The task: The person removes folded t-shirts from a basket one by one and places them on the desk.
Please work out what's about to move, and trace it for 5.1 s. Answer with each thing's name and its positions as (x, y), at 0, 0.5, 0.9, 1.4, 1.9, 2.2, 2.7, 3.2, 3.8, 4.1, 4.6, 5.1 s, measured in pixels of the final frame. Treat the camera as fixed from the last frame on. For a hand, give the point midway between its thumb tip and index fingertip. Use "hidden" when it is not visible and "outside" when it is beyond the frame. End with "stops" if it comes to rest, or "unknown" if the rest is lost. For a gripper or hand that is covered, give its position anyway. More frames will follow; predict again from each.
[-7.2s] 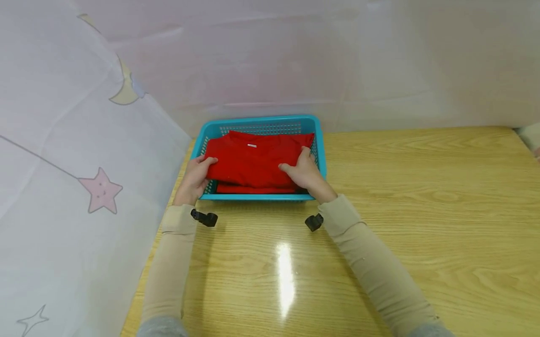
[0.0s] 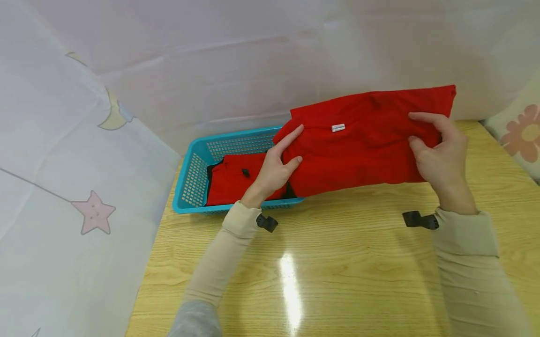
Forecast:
red t-shirt with white label: (361, 143) (371, 151) (376, 157) (377, 165) (377, 172) (379, 174) (379, 174) (380, 176) (379, 176) (372, 178) (371, 180) (368, 181)
left hand: (308, 141) (322, 147) (330, 152) (336, 159) (340, 162) (341, 164) (343, 167) (344, 167) (345, 167) (343, 164) (341, 164) (342, 169)
right hand: (420, 123) (425, 131) (427, 136) (426, 144) (425, 152) (424, 154) (423, 158) (422, 158) (423, 156) (421, 155) (417, 155) (407, 155)

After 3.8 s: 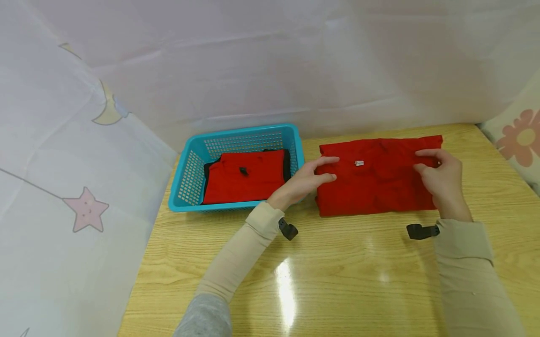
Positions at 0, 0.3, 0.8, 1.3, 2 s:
red t-shirt with white label: (378, 177) (371, 179) (370, 181) stops
left hand: (344, 167) (343, 165) (340, 164) (342, 170) (300, 156)
right hand: (421, 158) (420, 156) (416, 157) (406, 157) (371, 151)

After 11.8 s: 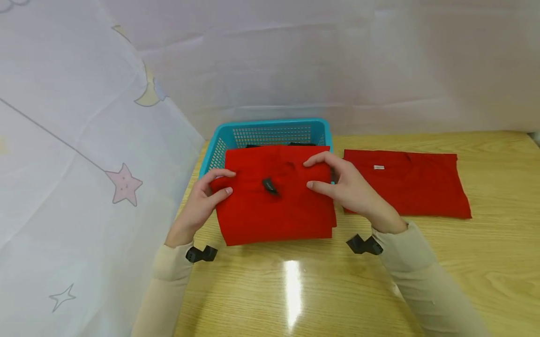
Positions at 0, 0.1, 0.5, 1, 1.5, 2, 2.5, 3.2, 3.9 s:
red t-shirt with black tag: (274, 195) (274, 198) (273, 211) (270, 215) (271, 227) (268, 237) (268, 244) (268, 248) (272, 253)
left hand: (237, 180) (238, 187) (229, 210) (220, 211) (233, 221) (232, 227) (240, 228) (242, 230) (249, 233)
right hand: (312, 176) (312, 180) (310, 192) (309, 202) (306, 216) (305, 228) (304, 232) (301, 236) (305, 240)

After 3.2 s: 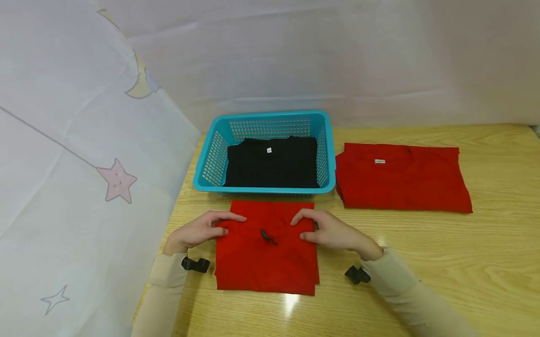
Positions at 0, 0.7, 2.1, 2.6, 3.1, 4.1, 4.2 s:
left hand: (242, 227) (248, 230) (249, 230) (245, 229) (227, 221) (232, 172) (237, 164)
right hand: (302, 233) (305, 237) (309, 236) (312, 234) (323, 230) (317, 182) (313, 172)

